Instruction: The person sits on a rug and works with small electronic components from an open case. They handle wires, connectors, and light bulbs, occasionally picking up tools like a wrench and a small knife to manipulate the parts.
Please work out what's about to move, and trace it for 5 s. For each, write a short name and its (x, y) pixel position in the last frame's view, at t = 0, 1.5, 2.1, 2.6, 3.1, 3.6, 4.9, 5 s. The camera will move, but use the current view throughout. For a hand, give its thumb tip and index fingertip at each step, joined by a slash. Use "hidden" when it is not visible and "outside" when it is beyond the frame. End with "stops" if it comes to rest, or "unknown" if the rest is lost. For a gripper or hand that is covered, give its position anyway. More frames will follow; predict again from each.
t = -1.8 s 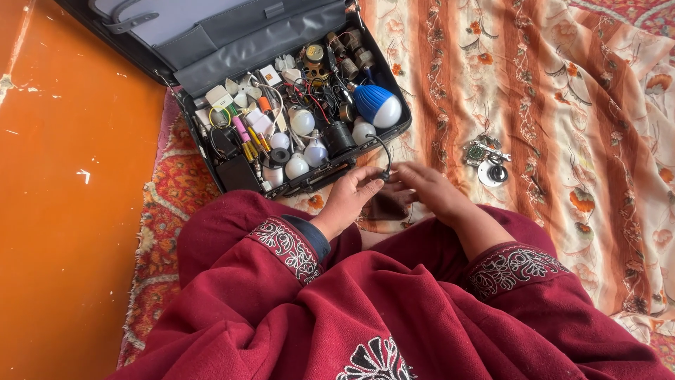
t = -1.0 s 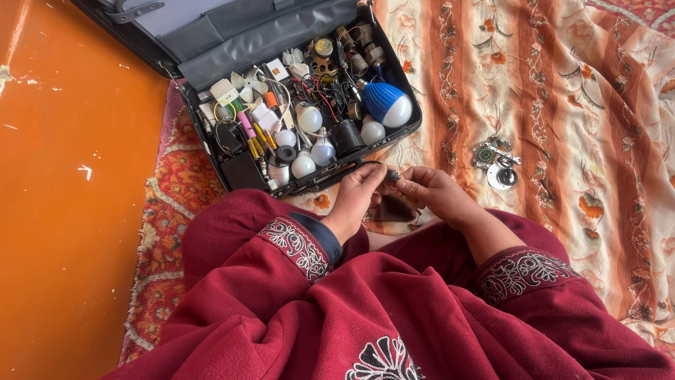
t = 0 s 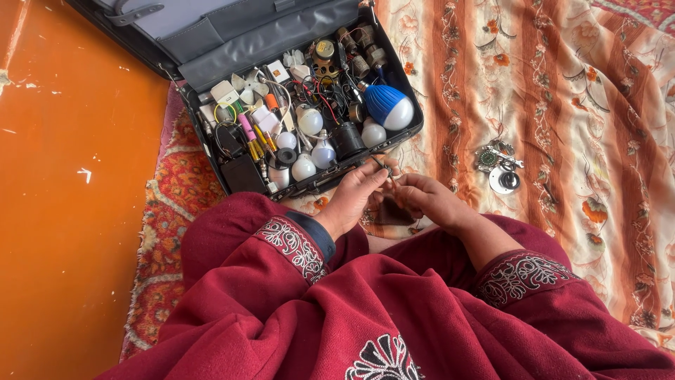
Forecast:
short black cable: (383, 166) (352, 140) (277, 109) (274, 90) hidden hidden hidden hidden
black rubber ring: hidden hidden hidden hidden hidden (500, 178) (481, 182) (475, 182)
left hand: (390, 170)/(396, 163) (360, 141)/(363, 134) (276, 105)/(267, 100) (271, 90)/(265, 83) (355, 127)/(363, 121) (491, 185)/(497, 182) (482, 181)/(489, 176) (483, 181)/(490, 172)
right hand: (395, 188)/(392, 195) (376, 175)/(377, 171) (285, 111)/(287, 112) (278, 99)/(281, 93) (511, 148)/(510, 146) (505, 180)/(512, 180) (479, 187)/(483, 181) (483, 188)/(486, 182)

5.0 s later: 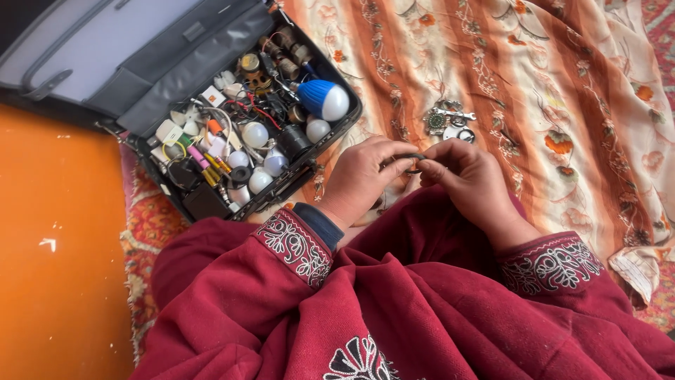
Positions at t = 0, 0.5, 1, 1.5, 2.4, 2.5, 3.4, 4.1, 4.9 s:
black rubber ring: (409, 160) (401, 170) (380, 177) (274, 117) hidden hidden hidden hidden hidden
left hand: (413, 158)/(418, 148) (402, 173)/(399, 163) (378, 183)/(378, 171) (247, 126)/(244, 118) (261, 124)/(263, 116) (282, 132)/(285, 125) (350, 177)/(357, 172) (411, 134)/(427, 126) (409, 143)/(409, 134)
right hand: (421, 164)/(424, 157) (413, 173)/(416, 163) (385, 175)/(388, 164) (278, 111)/(279, 107) (326, 99)/(326, 93) (378, 93)/(379, 87) (457, 145)/(465, 139) (412, 150)/(405, 152) (409, 151)/(408, 152)

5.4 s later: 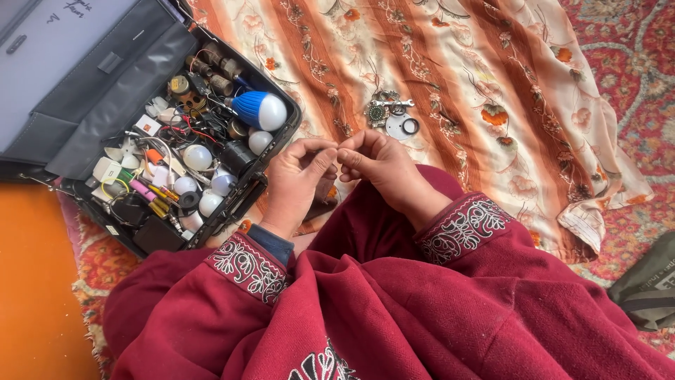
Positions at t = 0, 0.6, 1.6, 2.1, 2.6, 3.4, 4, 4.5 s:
brown cloth: (322, 199) (322, 199) (322, 199) (322, 199) (322, 199) (322, 199) (322, 199) (269, 185)
small black ring: (409, 127) (409, 127) (409, 127) (409, 127) (409, 127) (354, 141) (269, 182) (272, 188)
left hand: (333, 150)/(333, 145) (325, 165)/(327, 156) (157, 160)/(163, 162) (157, 156)/(165, 159) (192, 166)/(196, 168) (289, 176)/(303, 171) (269, 188)/(275, 188) (281, 198)/(284, 192)
right hand: (339, 153)/(343, 151) (330, 166)/(336, 161) (218, 156)/(219, 155) (224, 150)/(227, 146) (432, 105)/(436, 104) (356, 140)/(360, 131) (329, 177)/(343, 176) (282, 208)/(284, 197)

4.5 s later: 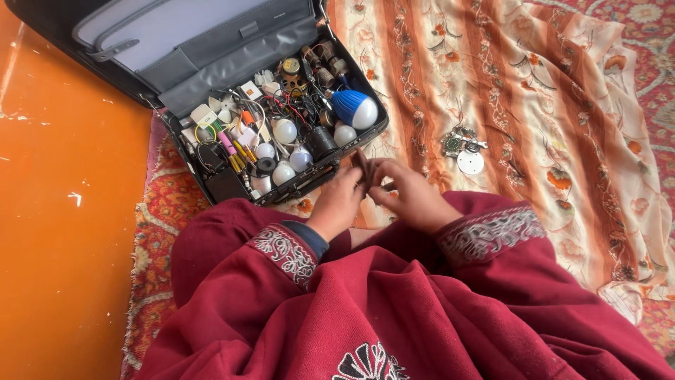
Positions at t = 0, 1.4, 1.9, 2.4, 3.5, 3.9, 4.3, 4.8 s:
brown cloth: (363, 169) (381, 191) (381, 192) (383, 190) (384, 204) (377, 191) (357, 184) (355, 192)
small black ring: (359, 174) hidden hidden hidden (378, 200) (367, 213) (347, 198) (308, 117)
left hand: (364, 185)/(366, 181) (388, 203)/(383, 204) (387, 206)/(387, 206) (386, 205)/(385, 207) (375, 200)/(374, 196) (362, 212)/(364, 210) (341, 195)/(344, 190) (267, 127)/(267, 123)
right hand: (370, 192)/(373, 184) (391, 203)/(389, 191) (391, 208)/(392, 194) (393, 207)/(393, 190) (391, 213)/(387, 200) (384, 204)/(384, 182) (353, 206)/(353, 197) (309, 118)/(310, 114)

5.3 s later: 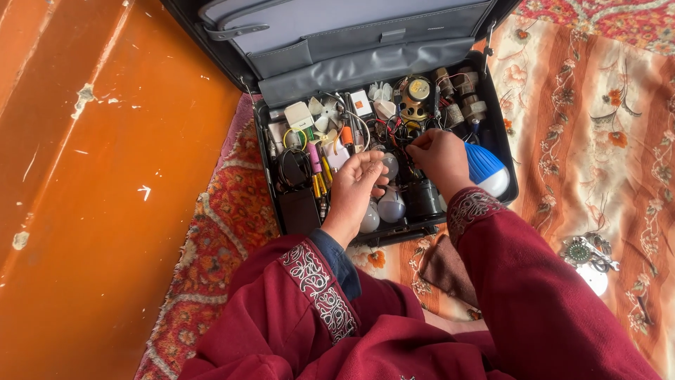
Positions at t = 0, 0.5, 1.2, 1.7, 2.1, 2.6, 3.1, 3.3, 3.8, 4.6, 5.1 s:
left hand: (379, 163)/(381, 154) (379, 162)/(382, 156) (378, 161)/(382, 154) (378, 162)/(383, 157) (378, 163)/(382, 156) (378, 161)/(383, 157) (371, 157)/(376, 150) (371, 157)/(376, 151) (374, 157)/(379, 152) (356, 145)/(361, 139) (311, 127)/(316, 118)
right hand: (411, 149)/(414, 147) (396, 156)/(402, 156) (394, 155)/(394, 152) (392, 155)/(391, 152) (397, 151)/(397, 145) (407, 157)/(405, 142) (402, 189)/(396, 177) (400, 187)/(398, 177) (396, 189)/(398, 183) (385, 193)/(389, 189) (363, 204)/(368, 202)

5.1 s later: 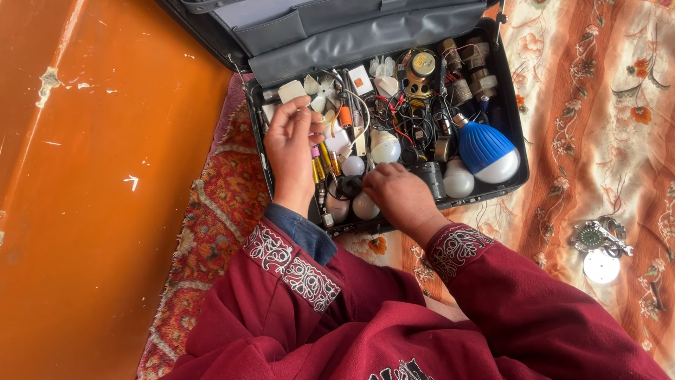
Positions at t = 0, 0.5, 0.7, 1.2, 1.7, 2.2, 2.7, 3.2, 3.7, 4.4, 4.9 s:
left hand: (304, 110)/(309, 100) (328, 115)/(332, 105) (329, 116)/(334, 107) (340, 118)/(344, 110) (345, 121)/(351, 114) (348, 122)/(353, 115) (349, 122)/(355, 115) (352, 124)/(357, 116) (353, 126)/(358, 119) (421, 228)/(423, 219) (422, 227)/(425, 222)
right hand: (362, 190)/(367, 188) (363, 192)/(368, 184) (361, 193)/(365, 185) (414, 138)/(419, 131) (406, 132)/(409, 126) (415, 121)/(416, 121) (406, 118)/(412, 120) (408, 124)/(404, 113) (429, 132)/(422, 116) (609, 264)/(603, 264) (628, 262)/(624, 268)

